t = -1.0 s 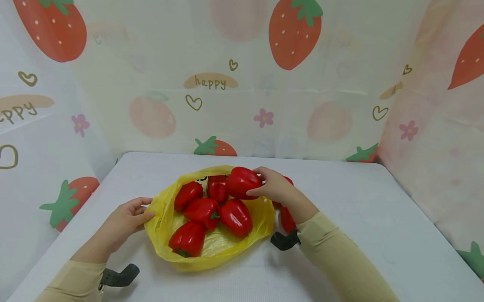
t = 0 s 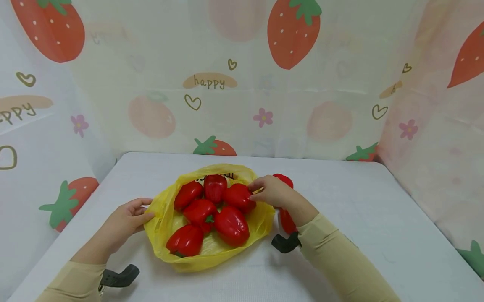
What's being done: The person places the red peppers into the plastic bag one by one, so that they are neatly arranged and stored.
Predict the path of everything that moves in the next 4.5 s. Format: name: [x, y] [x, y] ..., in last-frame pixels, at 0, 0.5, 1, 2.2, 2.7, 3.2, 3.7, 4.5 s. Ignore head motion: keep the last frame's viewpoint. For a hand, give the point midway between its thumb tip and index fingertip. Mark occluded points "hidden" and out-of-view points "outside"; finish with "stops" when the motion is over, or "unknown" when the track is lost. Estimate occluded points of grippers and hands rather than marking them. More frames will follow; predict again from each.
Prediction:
red bell pepper: [287, 221] [287, 221] [287, 221] [296, 217] stops
right hand: [245, 191] [252, 185] [268, 178] [288, 203] [288, 208] [294, 208] [299, 206] [293, 212]

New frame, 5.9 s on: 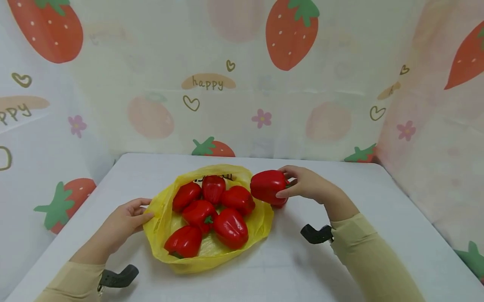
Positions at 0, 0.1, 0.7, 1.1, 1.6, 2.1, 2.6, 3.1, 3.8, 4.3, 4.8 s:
red bell pepper: [269, 186] [261, 186] [226, 187] [218, 186] stops
right hand: [270, 183] [263, 182] [231, 183] [223, 184] [219, 186] [221, 183] [232, 174] [256, 164] [270, 177] [278, 183] [284, 186]

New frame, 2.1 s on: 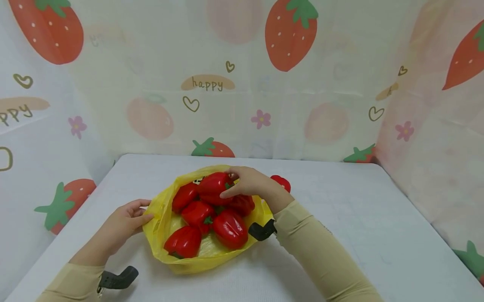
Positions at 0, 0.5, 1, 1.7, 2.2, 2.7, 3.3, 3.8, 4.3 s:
red bell pepper: [281, 185] [281, 185] [281, 185] [278, 191] [282, 195] [286, 196] [289, 198] [291, 200] [291, 203]
right hand: [221, 184] [231, 174] [256, 164] [269, 177] [278, 183] [283, 186] [285, 193] [288, 193] [287, 196]

